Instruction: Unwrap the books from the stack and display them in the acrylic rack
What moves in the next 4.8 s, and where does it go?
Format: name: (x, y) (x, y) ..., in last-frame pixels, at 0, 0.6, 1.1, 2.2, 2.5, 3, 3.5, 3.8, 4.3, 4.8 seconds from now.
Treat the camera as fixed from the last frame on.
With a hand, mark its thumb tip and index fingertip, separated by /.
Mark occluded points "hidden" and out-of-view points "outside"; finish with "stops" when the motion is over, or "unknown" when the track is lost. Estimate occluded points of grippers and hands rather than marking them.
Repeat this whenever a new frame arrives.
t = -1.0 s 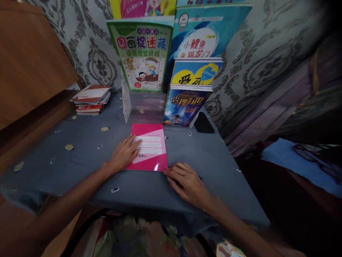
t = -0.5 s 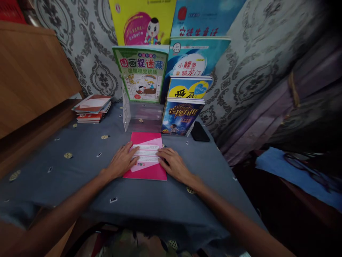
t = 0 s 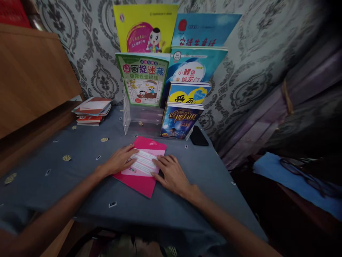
pink picture puzzle book: (142, 164) (141, 167) (140, 174) (160, 143) (155, 140) (154, 143) (153, 139) (154, 133) (154, 134) (157, 135)
left hand: (136, 159)/(139, 151) (137, 157)/(138, 151) (132, 154)/(139, 150) (144, 142)/(144, 151) (133, 127)/(141, 129) (139, 127)/(144, 128) (145, 135)/(141, 129) (148, 135)/(145, 129) (148, 140)/(147, 136) (146, 139)/(148, 137)
right hand: (152, 173)/(152, 161) (161, 164)/(160, 155) (163, 165)/(160, 155) (173, 153)/(164, 153) (171, 148)/(163, 149) (167, 144)/(161, 148) (163, 148)/(159, 146) (166, 141)/(162, 139) (167, 145)/(162, 144) (183, 113)/(176, 114)

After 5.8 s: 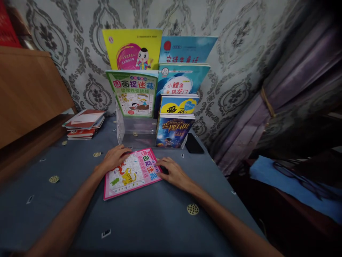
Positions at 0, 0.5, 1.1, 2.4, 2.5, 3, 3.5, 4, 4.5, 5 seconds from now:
pink picture puzzle book: (133, 172) (134, 172) (134, 171) (141, 176) stops
left hand: (129, 154)/(132, 152) (130, 154)/(133, 153) (130, 154)/(133, 153) (130, 162)/(132, 159) (131, 162)/(132, 159) (133, 157)/(131, 158) stops
right hand: (158, 173)/(153, 167) (150, 155)/(147, 153) (162, 170)/(154, 167) (157, 162)/(153, 158) (157, 159)/(152, 155) (159, 165)/(153, 160) (166, 210)/(155, 204) (122, 223)/(114, 210) (149, 212)/(140, 207) (148, 165)/(146, 162)

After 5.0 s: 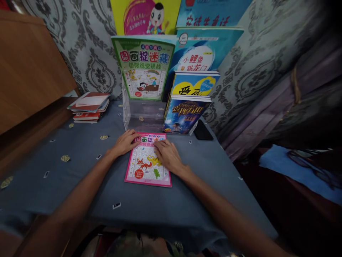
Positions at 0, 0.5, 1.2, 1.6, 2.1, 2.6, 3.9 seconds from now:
pink picture puzzle book: (149, 158) (149, 159) (150, 158) (149, 152) (151, 148) (152, 136) (150, 130)
left hand: (140, 141)/(141, 138) (139, 138)/(139, 131) (139, 133)/(140, 134) (136, 129)/(140, 129) (143, 146)/(148, 140) (143, 137)/(145, 131) (140, 140)/(142, 137)
right hand: (155, 149)/(153, 146) (161, 150)/(159, 145) (163, 147)/(168, 132) (162, 145)/(159, 147) (165, 141)/(160, 141) (167, 139)/(161, 139) (168, 137)/(164, 137)

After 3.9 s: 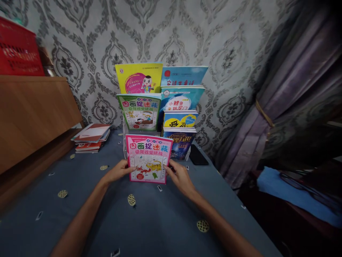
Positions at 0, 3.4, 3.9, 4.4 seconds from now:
pink picture puzzle book: (148, 160) (140, 110) stops
right hand: (164, 166)/(161, 166) (158, 94)/(156, 88) (157, 94)/(153, 90) (161, 102)/(156, 101)

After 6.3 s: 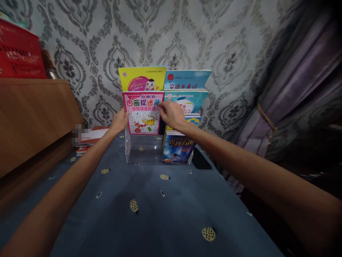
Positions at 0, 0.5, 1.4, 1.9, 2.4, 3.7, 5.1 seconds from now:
left hand: (127, 111)/(128, 114) (127, 113)/(128, 115) (127, 113)/(128, 116) (126, 113)/(127, 118) (127, 114)/(126, 119) (82, 154)/(87, 153) (95, 146)/(99, 144)
right hand: (161, 109)/(157, 107) (161, 111)/(156, 109) (161, 113)/(155, 108) (161, 116)/(156, 114) (159, 125)/(153, 122) unknown

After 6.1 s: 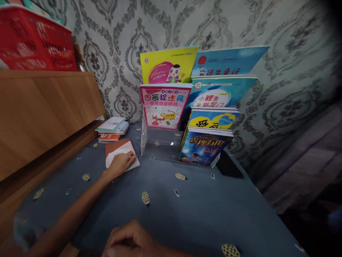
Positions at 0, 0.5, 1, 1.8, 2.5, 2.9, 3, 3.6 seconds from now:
brown and white book: (121, 155) (121, 157) (123, 164) (137, 196) (214, 203) (208, 195) (209, 218) (209, 249)
left hand: (134, 156)/(132, 158) (118, 146)/(116, 142) (120, 150)/(118, 147) (131, 173)/(129, 164) (194, 195)/(198, 184) (193, 196)/(198, 185) (195, 195)/(199, 184) (189, 207)/(192, 195)
right hand: (102, 256)/outside (148, 189)/(146, 195) (149, 188)/(147, 194) (180, 184)/(174, 182) (212, 177)/(204, 176) (210, 177)/(202, 175) (207, 179)/(199, 177) (213, 208)/(204, 194)

